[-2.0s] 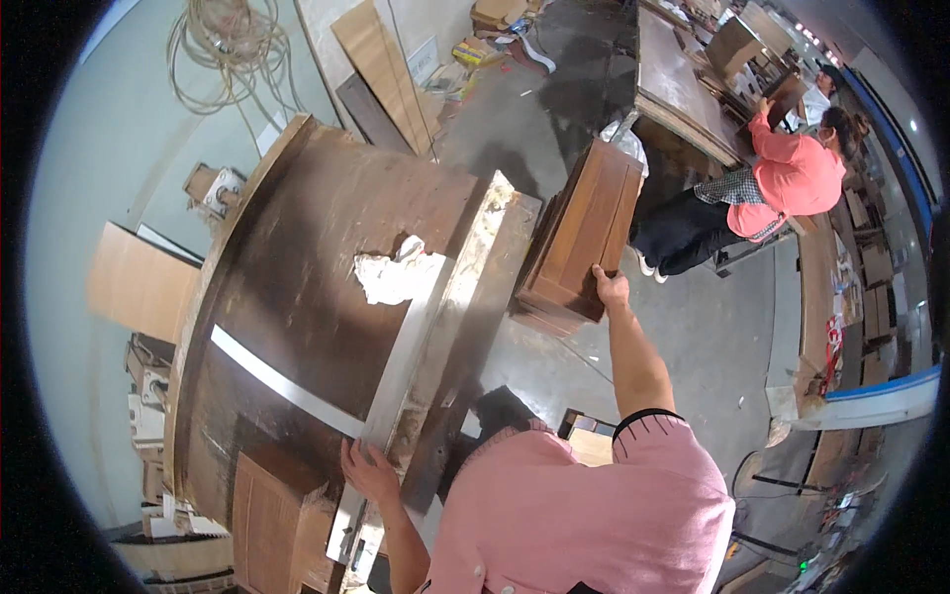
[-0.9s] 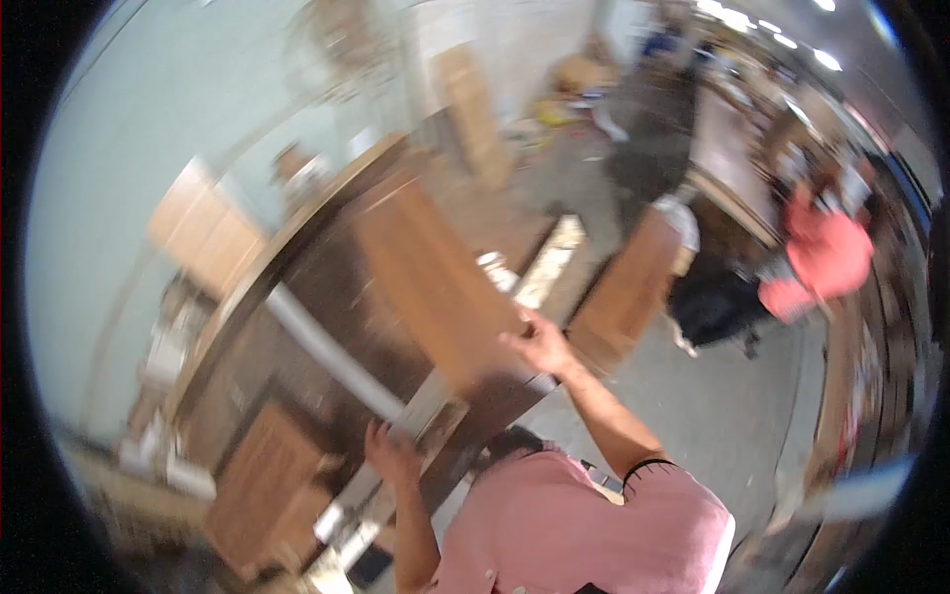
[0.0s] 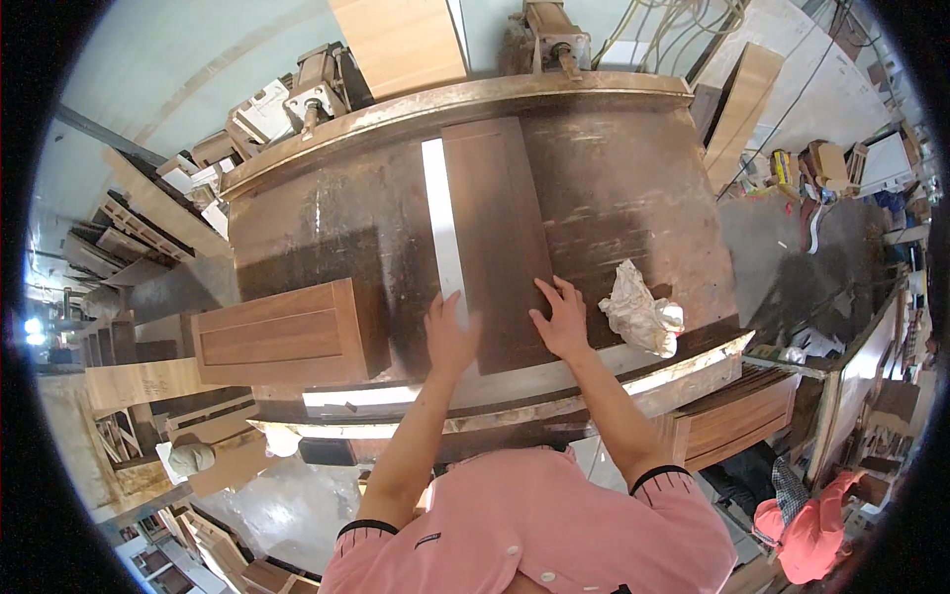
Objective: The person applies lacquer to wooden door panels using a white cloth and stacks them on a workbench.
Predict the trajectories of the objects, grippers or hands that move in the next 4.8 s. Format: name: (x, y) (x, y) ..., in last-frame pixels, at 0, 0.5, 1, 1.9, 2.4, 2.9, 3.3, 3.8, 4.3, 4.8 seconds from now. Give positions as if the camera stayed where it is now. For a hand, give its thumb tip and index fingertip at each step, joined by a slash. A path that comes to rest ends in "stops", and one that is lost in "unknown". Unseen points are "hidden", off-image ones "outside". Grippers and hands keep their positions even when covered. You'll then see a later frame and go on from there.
brown wooden door panel: (497, 241) (497, 237) (496, 234) (498, 238) (495, 236) (498, 239) (500, 242) (500, 229) (419, 229) (278, 322)
left hand: (476, 315)/(454, 291) (462, 241)/(437, 217) (477, 212)/(444, 182) (474, 210)/(443, 182) (473, 210)/(442, 184) (474, 207)/(443, 180) (477, 288)/(451, 255) (490, 227)/(497, 225) (397, 284)/(408, 267) (274, 364)/(299, 352)
right hand: (533, 312)/(540, 278) (530, 253)/(548, 220) (516, 200)/(524, 182) (514, 199)/(521, 183) (513, 197)/(520, 183) (511, 199)/(520, 179) (530, 297)/(561, 273) (531, 314)/(540, 285) (531, 363)/(518, 339) (358, 296)/(373, 258)

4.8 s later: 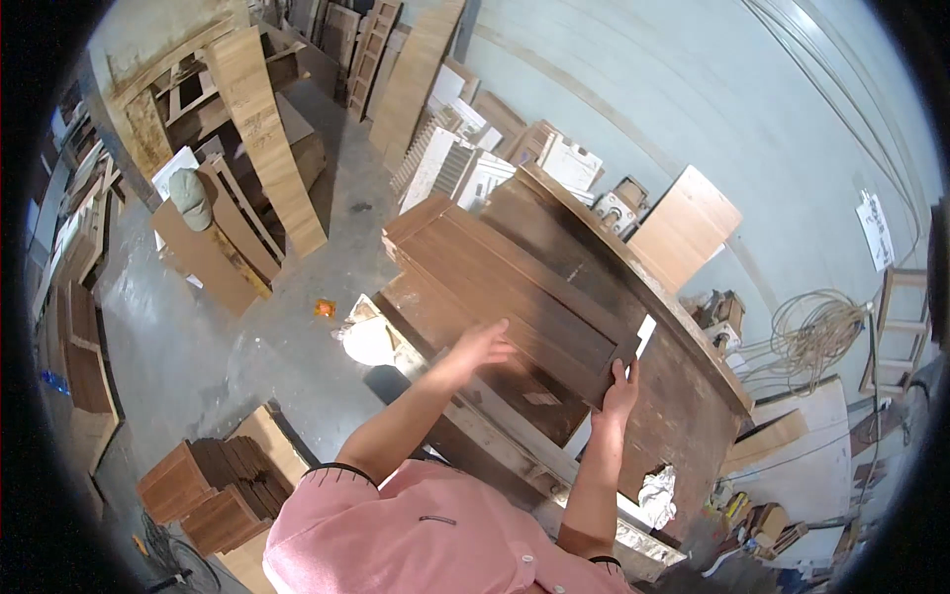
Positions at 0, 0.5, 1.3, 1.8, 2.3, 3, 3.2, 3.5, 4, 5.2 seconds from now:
brown wooden door panel: (512, 297) (490, 311) (494, 302) (499, 316) (487, 314) stops
white cloth: (656, 496) (656, 496) (656, 496) (656, 496) (656, 496) (656, 496) (652, 484) (601, 447) (479, 366) (436, 288)
thin metal blade: hidden hidden (570, 536) (570, 536) (559, 529) (658, 512) (648, 493) (627, 454) (578, 385) (484, 252)
left hand: (503, 319)/(505, 329) (446, 289)/(446, 303) (455, 293)/(453, 319) (467, 323)/(468, 343) (507, 418)/(500, 420) (513, 427)/(505, 423) (516, 430)/(510, 425) (579, 441)/(579, 431) (495, 319)/(503, 330) (450, 250)/(441, 260)
right hand: (621, 361)/(631, 351) (582, 386)/(596, 377) (552, 404)/(559, 399) (586, 452)/(587, 447) (561, 540)/(572, 533) (655, 505)/(660, 500) (652, 491)/(661, 489) (612, 472)/(627, 459) (571, 412)/(576, 387) (468, 248)/(477, 247)

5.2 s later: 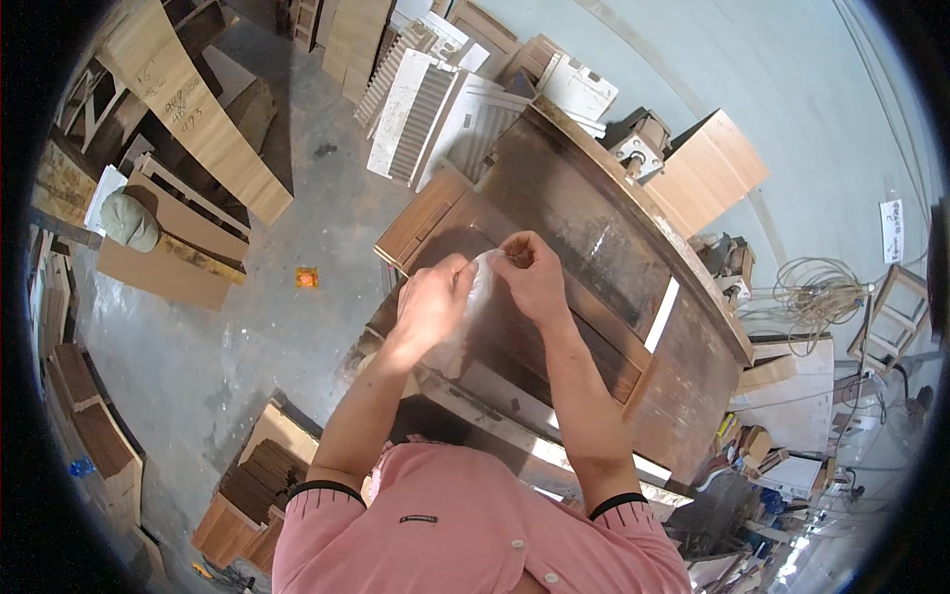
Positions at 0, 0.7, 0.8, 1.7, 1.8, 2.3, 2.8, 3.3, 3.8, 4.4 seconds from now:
white cloth: (462, 319) (459, 299) (457, 299) (455, 304) (454, 304) (461, 303) (455, 306) (455, 305) (455, 304) (463, 304)
thin metal blade: (512, 254) (494, 240) hidden hidden hidden hidden hidden hidden hidden (516, 268)
left hand: (474, 269)/(461, 280) (462, 249)/(451, 246) (463, 247)/(451, 247) (458, 240)/(448, 212) (458, 240)/(448, 211) (458, 241)/(448, 211) (456, 242)/(448, 213) (452, 242)/(449, 212) (452, 240)/(450, 214) (466, 264)/(461, 246)
right hand: (493, 254)/(503, 247) (488, 240)/(489, 227) (485, 244)/(485, 232) (483, 242)/(482, 233) (484, 242)/(482, 233) (486, 247)/(483, 235) (485, 243)/(480, 233) (485, 240)/(483, 234) (484, 240)/(483, 229) (511, 268)/(516, 259)

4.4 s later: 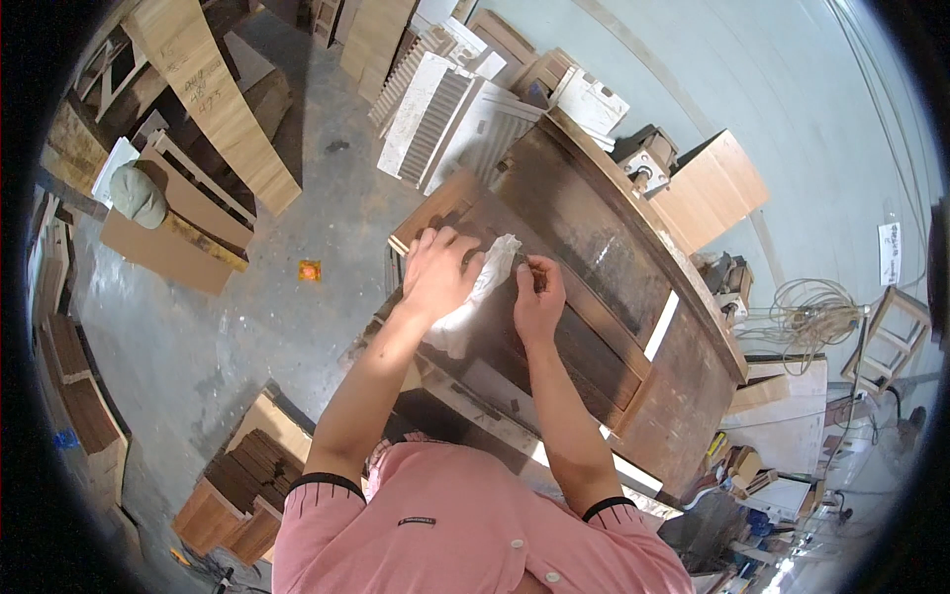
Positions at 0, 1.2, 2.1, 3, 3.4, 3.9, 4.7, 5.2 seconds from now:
brown wooden door panel: (508, 309) (508, 309) (508, 309) (534, 296) (552, 310) stops
white cloth: (475, 297) (458, 338) (458, 338) (458, 338) (443, 337) (646, 451) (683, 480) (683, 480)
thin metal blade: (525, 267) (499, 288) hidden (636, 389) hidden hidden (686, 500) (658, 526)
left hand: (479, 258)/(475, 242) (479, 220)/(476, 203) (458, 242)/(446, 215) (404, 208)/(396, 197) (435, 344)/(426, 327) (591, 451)/(597, 430) (579, 441)/(578, 427) (582, 438)/(581, 424)
right hand: (521, 267)/(526, 259) (487, 290)/(502, 271) (591, 317)/(590, 307) (648, 383)/(641, 371) (616, 421)/(605, 407) (670, 459)/(665, 447) (689, 502)/(686, 501) (647, 533)/(647, 535)

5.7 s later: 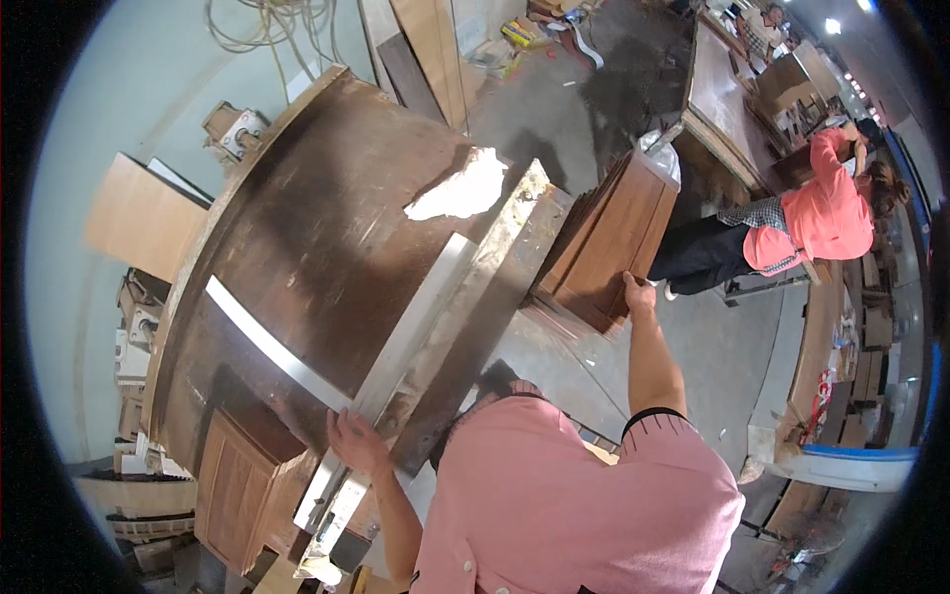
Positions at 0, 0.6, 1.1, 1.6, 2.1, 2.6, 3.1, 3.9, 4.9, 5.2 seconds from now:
brown wooden door panel: (620, 245) (513, 228) (300, 289) (294, 298) (301, 301) (296, 298) (294, 297) (295, 301) (236, 342) (208, 476)
left hand: (356, 414)/(344, 409) (366, 402)/(350, 394) (325, 362)/(306, 362) (311, 360)/(288, 360) (283, 303)/(249, 309) (285, 307)/(254, 312) (284, 306)/(252, 310) (285, 310)/(254, 312) (242, 361)/(239, 344) (236, 501)/(230, 482)
right hand: (628, 271)/(639, 277) (561, 287)/(568, 259) (335, 293)/(334, 258) (342, 304)/(342, 269) (296, 274)/(293, 252) (300, 274)/(295, 259) (299, 274)/(295, 258) (313, 289)/(311, 253) (390, 366)/(402, 333) (276, 425)/(280, 383)

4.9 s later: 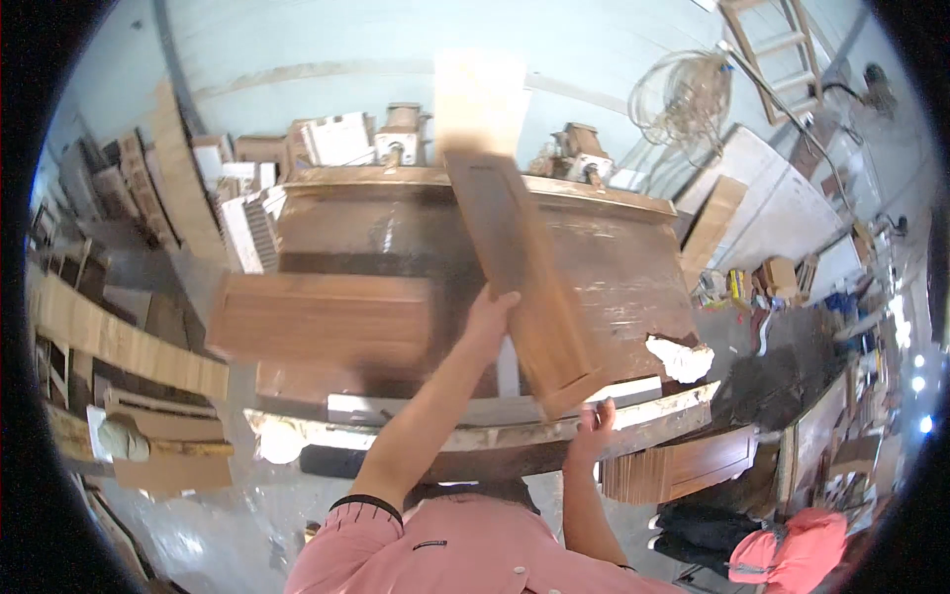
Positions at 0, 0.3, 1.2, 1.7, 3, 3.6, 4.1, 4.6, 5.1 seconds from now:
brown wooden door panel: (522, 279) (375, 298) (329, 325) (358, 340) (343, 314) stops
brown wooden door panel: (710, 462) (710, 462) (710, 462) (710, 462) (710, 462) (710, 462) (710, 462) (704, 462) (702, 480)
left hand: (518, 294)/(513, 280) (384, 347)/(383, 327) (349, 387)/(349, 387) (345, 387)/(341, 393) (339, 395)/(339, 402) (341, 386)/(338, 389) (336, 371)/(325, 370) (349, 384)/(332, 376) (479, 391)/(472, 381)
right hand: (588, 407)/(606, 397) (545, 364)/(548, 343) (453, 354)/(465, 314) (442, 366)/(442, 339) (423, 368)/(420, 332) (427, 372)/(438, 328) (565, 478)/(572, 466) (677, 484)/(682, 497) (674, 504)/(669, 511)

